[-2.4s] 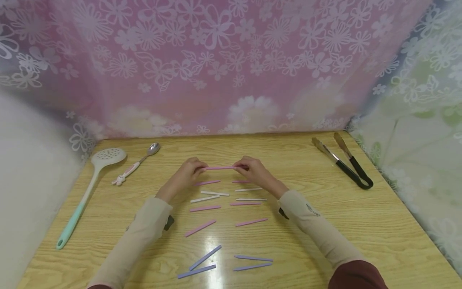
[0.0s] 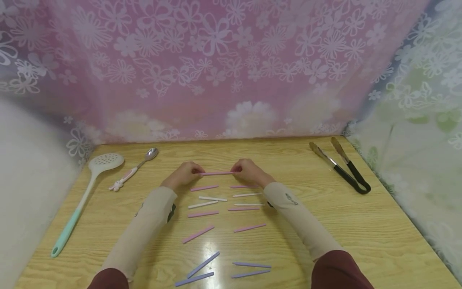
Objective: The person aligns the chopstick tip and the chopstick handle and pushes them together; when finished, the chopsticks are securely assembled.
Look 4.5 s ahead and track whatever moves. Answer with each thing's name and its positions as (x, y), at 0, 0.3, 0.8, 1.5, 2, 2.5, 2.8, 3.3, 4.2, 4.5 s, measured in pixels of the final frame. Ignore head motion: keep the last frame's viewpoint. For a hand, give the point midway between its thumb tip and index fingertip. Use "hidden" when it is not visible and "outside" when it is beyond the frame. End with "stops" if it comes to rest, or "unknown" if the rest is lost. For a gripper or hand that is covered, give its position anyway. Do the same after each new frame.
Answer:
pink chopstick handle: (204, 189) (204, 189) (204, 189) (206, 188) (212, 186) (214, 183) (214, 181) (213, 179) stops
pink chopstick tip: (241, 187) (241, 187) (241, 187) (238, 188) (233, 183) (231, 181) (230, 181) (230, 178) stops
left hand: (209, 175) (209, 175) (208, 173) (208, 189) (213, 187) (215, 185) (214, 182) (215, 179) stops
right hand: (237, 173) (237, 174) (241, 172) (245, 188) (240, 183) (239, 182) (239, 179) (238, 177) stops

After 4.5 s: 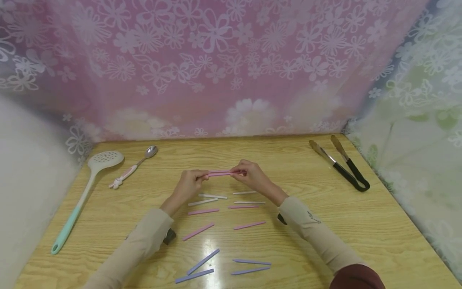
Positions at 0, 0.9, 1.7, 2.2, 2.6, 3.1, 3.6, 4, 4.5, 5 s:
white chopstick handle: (213, 196) (213, 196) (213, 196) (213, 196) (213, 196) (213, 196) (216, 197) (213, 188) (213, 186) (213, 183)
white chopstick tip: (245, 193) (245, 193) (245, 193) (245, 193) (245, 193) (245, 193) (240, 194) (235, 185) (229, 185) (229, 182)
left hand: (215, 175) (214, 174) (209, 179) (208, 179) (208, 179) (213, 187) (213, 196) (212, 191) (212, 190) (213, 185)
right hand: (235, 174) (238, 173) (239, 174) (237, 177) (238, 178) (241, 184) (248, 194) (242, 187) (238, 186) (236, 182)

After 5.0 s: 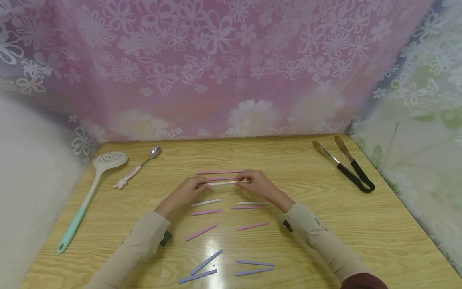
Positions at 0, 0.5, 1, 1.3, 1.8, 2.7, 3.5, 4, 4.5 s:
left hand: (216, 185) (217, 183) (215, 183) (214, 183) (211, 185) (211, 188) (211, 186) (212, 194) (211, 201)
right hand: (240, 183) (239, 182) (238, 182) (238, 182) (240, 184) (243, 185) (243, 185) (246, 194) (252, 202)

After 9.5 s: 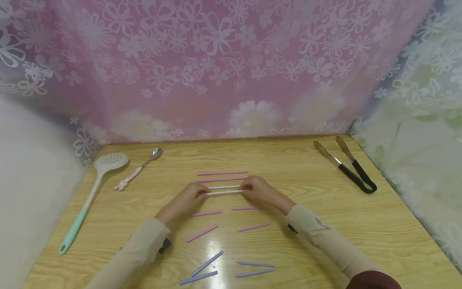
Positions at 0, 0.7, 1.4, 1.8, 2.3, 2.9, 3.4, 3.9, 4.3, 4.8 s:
pink chopstick handle: (207, 214) (207, 214) (207, 214) (207, 214) (209, 213) (213, 206) (214, 204) (216, 203) (215, 200) (214, 195)
pink chopstick tip: (247, 209) (247, 209) (247, 209) (247, 209) (243, 209) (238, 204) (236, 202) (236, 200) (235, 197) (234, 193)
left hand: (214, 194) (213, 197) (213, 197) (212, 197) (211, 213) (215, 208) (215, 206) (215, 205) (216, 202) (215, 196)
right hand: (246, 192) (245, 194) (245, 192) (248, 193) (253, 208) (247, 206) (247, 203) (245, 200) (243, 198) (241, 195)

